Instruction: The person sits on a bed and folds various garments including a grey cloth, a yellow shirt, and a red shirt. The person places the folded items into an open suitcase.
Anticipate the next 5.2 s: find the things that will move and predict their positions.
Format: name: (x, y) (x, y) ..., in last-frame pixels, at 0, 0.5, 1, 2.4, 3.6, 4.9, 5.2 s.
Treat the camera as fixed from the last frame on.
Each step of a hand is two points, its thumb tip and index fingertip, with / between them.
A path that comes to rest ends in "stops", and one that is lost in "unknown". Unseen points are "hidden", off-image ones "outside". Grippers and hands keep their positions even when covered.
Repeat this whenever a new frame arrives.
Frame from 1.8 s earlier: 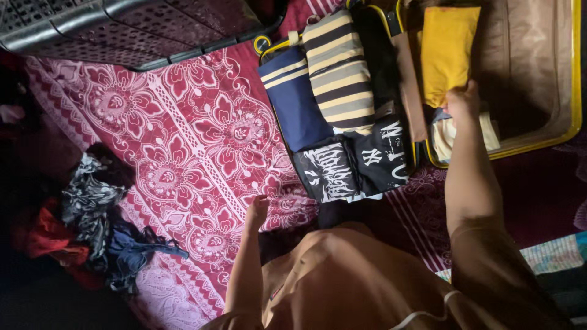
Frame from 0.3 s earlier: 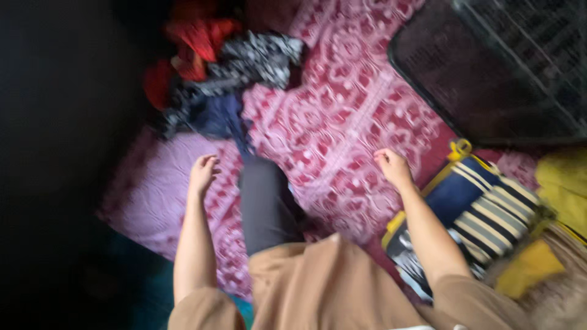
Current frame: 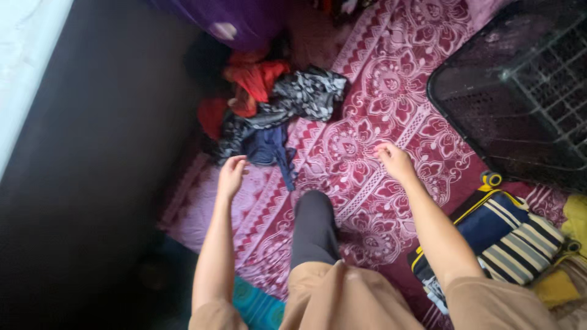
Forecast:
teal star-print bolster: hidden outside outside outside outside outside (107, 136)
left hand: (243, 161)/(245, 157) (299, 91)/(303, 91) outside (325, 44)/(323, 38) outside (99, 173)/(76, 156) (174, 206)/(167, 194)
right hand: (382, 152)/(377, 151) (454, 100)/(448, 100) outside outside (34, 153)/outside (319, 214)/(327, 206) (348, 263)/(354, 262)

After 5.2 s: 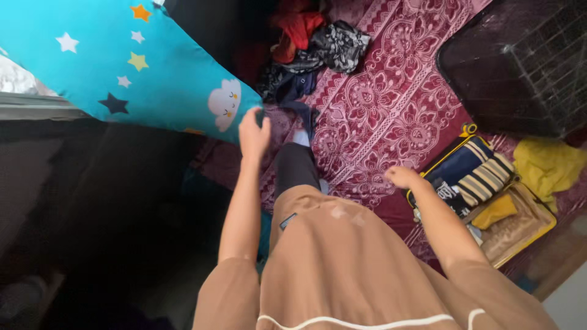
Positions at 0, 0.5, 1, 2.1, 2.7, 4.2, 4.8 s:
blue-grey bra: (299, 103) (299, 103) (299, 103) (417, 109) (394, 95) (383, 135) (441, 90)
left hand: (265, 109)/(256, 99) (277, 96)/(274, 94) (299, 85)/(280, 75) (383, 99)/(395, 87) (386, 63)/(393, 61) (372, 122)/(374, 113) (409, 75)/(421, 61)
right hand: (379, 165)/(380, 166) (315, 116)/(315, 115) (334, 130)/(333, 129) (415, 105)/(407, 90) (379, 139)/(380, 131) (378, 131)/(380, 112) (417, 82)/(433, 66)

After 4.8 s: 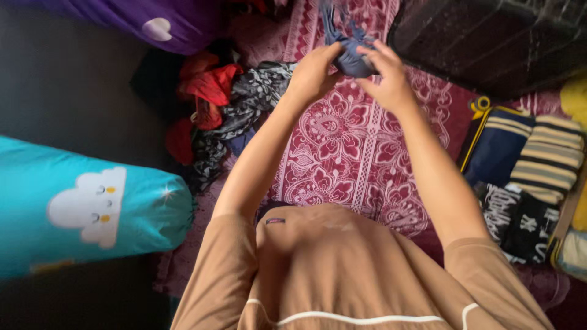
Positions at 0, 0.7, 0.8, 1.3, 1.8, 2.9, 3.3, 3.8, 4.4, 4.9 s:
blue-grey bra: (354, 55) (330, 183) (330, 171) (323, 164) (327, 174) (410, 157) (454, 167) (572, 211) outside outside
left hand: (337, 81)/(338, 56) (329, 189)/(326, 181) (325, 174)/(323, 167) (325, 167)/(310, 157) (327, 173)/(321, 170) (400, 155)/(397, 148) (439, 164)/(439, 156) (501, 194)/(496, 196) (466, 188)/(459, 191) (425, 181)/(416, 181)
right hand: (355, 85)/(358, 53) (339, 189)/(337, 176) (336, 174)/(337, 160) (328, 160)/(335, 153) (331, 168)/(340, 163) (427, 177)/(418, 177) (427, 186)/(440, 180) (540, 226)/(552, 219) outside outside

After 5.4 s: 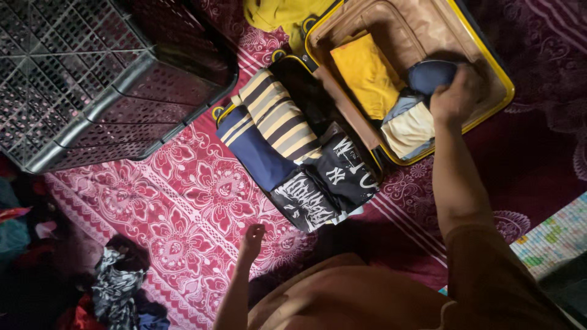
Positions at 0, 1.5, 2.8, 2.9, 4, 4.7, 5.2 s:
blue-grey bra: (433, 77) hidden (393, 128) stops
small red shorts: outside outside (94, 285) (99, 280) (84, 326) (93, 311) (77, 312)
red shirt with gold print: (83, 314) (83, 314) (149, 258) (151, 249) (61, 246) (48, 291) (48, 291)
left hand: (264, 223)/(264, 221) (159, 285)/(161, 282) (172, 272)/(177, 271) (167, 272)/(173, 269) outside (76, 291)/(87, 282) (113, 289)/(103, 276)
right hand: (446, 86)/(462, 67) (188, 261)/(189, 256) (152, 238)/(168, 232) (150, 236)/(165, 226) (52, 216)/(66, 199) (102, 284)/(96, 266) (81, 293)/(73, 272)

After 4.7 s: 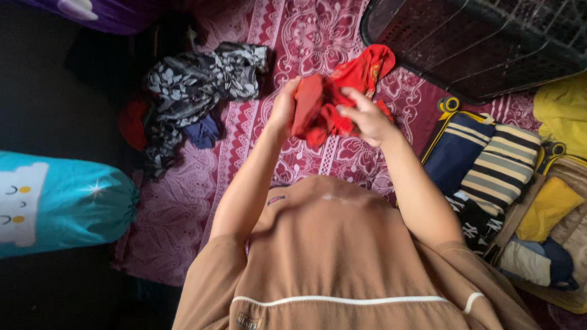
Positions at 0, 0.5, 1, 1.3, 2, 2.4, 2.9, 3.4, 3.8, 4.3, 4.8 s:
small red shorts: (310, 110) (341, 108) (336, 121) (334, 127) (336, 108) (329, 173) (331, 172) (331, 163) (333, 160) (337, 156) (338, 184)
left hand: (298, 75)/(308, 80) (337, 117)/(337, 99) (316, 110)/(312, 102) (312, 116)/(308, 111) (315, 117)/(315, 113) (309, 180)/(307, 178) (318, 157)/(313, 154) (321, 172)/(329, 155) (327, 166)/(327, 149) (338, 170)/(332, 146) (324, 172)/(332, 170)
right hand: (344, 107)/(342, 87) (341, 96)/(343, 73) (370, 96)/(362, 94) (355, 124)/(359, 118) (359, 127)/(359, 118) (346, 196)/(346, 192) (354, 174)/(355, 177) (330, 183)/(334, 159) (334, 166)/(342, 148) (343, 161)/(344, 146) (352, 187)/(343, 173)

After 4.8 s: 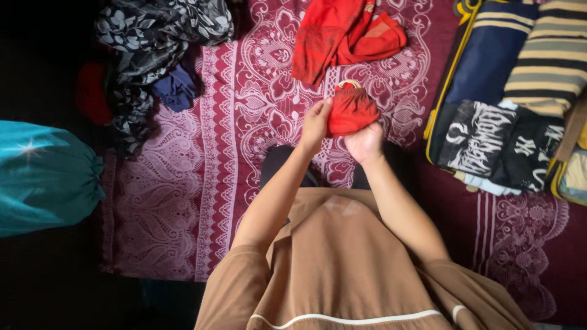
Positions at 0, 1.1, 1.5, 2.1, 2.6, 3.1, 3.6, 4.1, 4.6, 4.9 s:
small red shorts: (351, 110) (438, 170) (583, 175) outside outside outside stops
red shirt with gold print: (342, 35) (342, 35) (342, 35) (342, 35) (342, 35) (342, 35) (348, 19) (330, 26) (298, 126) (304, 133)
left hand: (330, 100)/(339, 100) (428, 154)/(423, 150) (404, 128)/(402, 130) outside (545, 126)/(562, 118) (341, 93)/(338, 81) (327, 73)/(312, 59) (236, 81)/(234, 82) (203, 160)/(197, 164) (261, 119)/(253, 116)
right hand: (368, 113)/(355, 99) (454, 172)/(461, 160) outside outside (582, 167)/outside (467, 127)/(470, 117) (383, 130)/(381, 129) (358, 74)/(365, 47) (341, 176)/(346, 175) (352, 145)/(354, 143)

